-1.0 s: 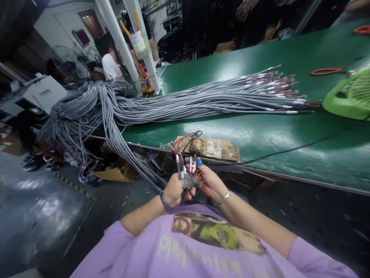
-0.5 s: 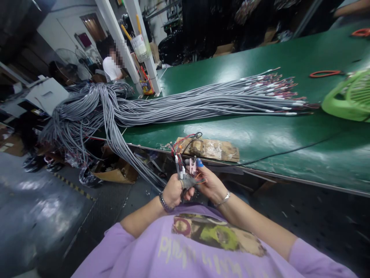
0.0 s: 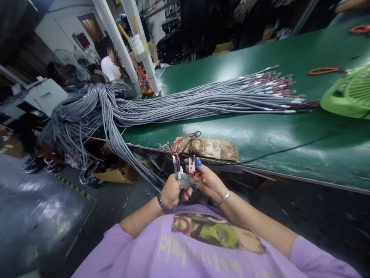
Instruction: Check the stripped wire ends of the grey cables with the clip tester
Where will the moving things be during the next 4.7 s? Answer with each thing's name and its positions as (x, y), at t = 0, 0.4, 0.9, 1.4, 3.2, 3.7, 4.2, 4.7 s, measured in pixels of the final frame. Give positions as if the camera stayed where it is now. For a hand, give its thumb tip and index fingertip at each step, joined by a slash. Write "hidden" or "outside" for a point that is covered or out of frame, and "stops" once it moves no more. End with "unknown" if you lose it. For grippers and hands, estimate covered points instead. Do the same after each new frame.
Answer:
left hand: (196, 177)/(190, 185) (196, 178)/(189, 186) (197, 185)/(190, 193) (196, 176)/(191, 185) stops

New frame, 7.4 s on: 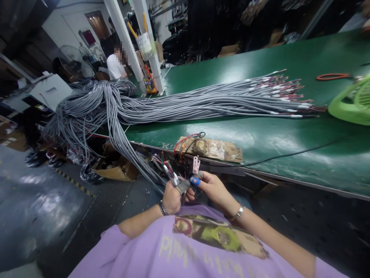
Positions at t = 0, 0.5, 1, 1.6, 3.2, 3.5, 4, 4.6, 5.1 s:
bunch of grey cables with stripped ends: (173, 177) (170, 176) (178, 174) (179, 174) (178, 178) (178, 176) (183, 174) (182, 175) (178, 175)
left hand: (191, 179)/(187, 185) (187, 176)/(184, 182) (198, 180)/(195, 185) (199, 179)/(194, 184) (196, 182)/(192, 190) (197, 180)/(192, 185) (201, 175)/(198, 185) (203, 178)/(197, 186) (198, 180)/(193, 185)
right hand: (190, 179)/(195, 183) (193, 186)/(197, 189) (198, 163)/(197, 172) (196, 156)/(192, 165) (193, 180)/(198, 183) (200, 165)/(199, 173) (198, 158)/(185, 173) (198, 157)/(190, 165) (196, 160)/(191, 165)

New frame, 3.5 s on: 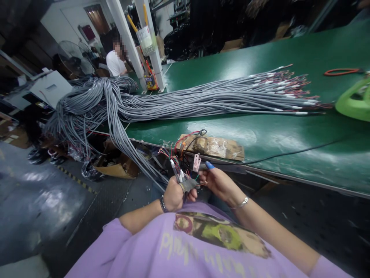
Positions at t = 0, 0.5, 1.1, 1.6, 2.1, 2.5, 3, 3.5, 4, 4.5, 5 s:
right hand: (201, 162)/(200, 171) (199, 156)/(185, 171) (199, 154)/(190, 162) (197, 158)/(192, 162) (197, 153)/(191, 161) (200, 152)/(192, 161) (197, 155)/(191, 163) (199, 153)/(191, 162) (199, 158)/(193, 163) (198, 153)/(193, 160) (200, 158)/(192, 168)

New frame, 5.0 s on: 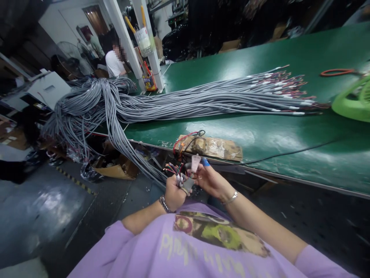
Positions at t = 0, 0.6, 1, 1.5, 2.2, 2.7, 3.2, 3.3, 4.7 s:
bunch of grey cables with stripped ends: (179, 178) (180, 177) (180, 178) (169, 176) (173, 171) (176, 171) (178, 172) (178, 172) (171, 175)
left hand: (197, 180)/(188, 183) (196, 180)/(191, 191) (198, 184)/(193, 194) (187, 178)/(188, 189) (191, 175)/(193, 182) (196, 176)/(195, 183) (198, 177)/(195, 185) (198, 178)/(195, 186) (189, 175)/(189, 185)
right hand: (199, 159)/(191, 169) (194, 181)/(193, 179) (191, 179)/(195, 183) (187, 177)/(191, 181) (198, 157)/(191, 166) unknown

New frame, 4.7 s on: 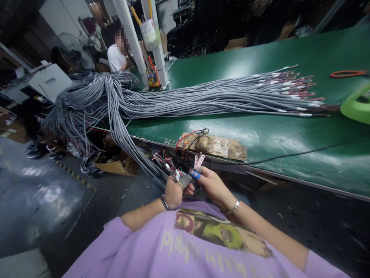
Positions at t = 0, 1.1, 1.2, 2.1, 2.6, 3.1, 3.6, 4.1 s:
bunch of grey cables with stripped ends: (173, 172) (178, 169) (178, 170) (177, 170) (175, 172) (183, 174) stops
left hand: (191, 173)/(190, 183) (198, 171)/(197, 181) (198, 172)/(197, 181) (198, 174)/(196, 183) (194, 171)/(195, 181) (200, 174)/(195, 182) (199, 176)/(194, 184) (200, 176)/(193, 184)

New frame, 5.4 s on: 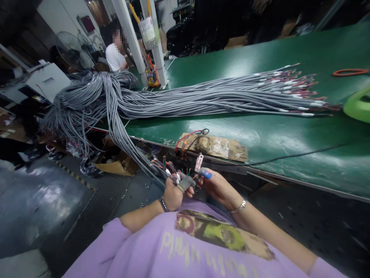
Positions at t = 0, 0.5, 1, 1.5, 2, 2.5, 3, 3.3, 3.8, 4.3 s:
bunch of grey cables with stripped ends: (174, 178) (176, 174) (183, 177) (184, 179) (175, 180) (177, 180) (175, 179) (176, 177) (178, 174) (174, 178)
left hand: (190, 176)/(192, 185) (194, 174)/(195, 181) (196, 175)/(194, 179) (196, 177)/(194, 182) (193, 180)/(188, 187) (197, 183)/(191, 190) (192, 178)/(189, 186) (193, 176)/(193, 183) (196, 174)/(194, 182) (192, 178)/(191, 185)
right hand: (201, 170)/(200, 178) (204, 158)/(199, 169) (204, 154)/(194, 162) (199, 153)/(195, 158) (194, 178)/(188, 178) (191, 179)/(191, 181) (192, 175)/(193, 181) (200, 161)/(195, 169) unknown

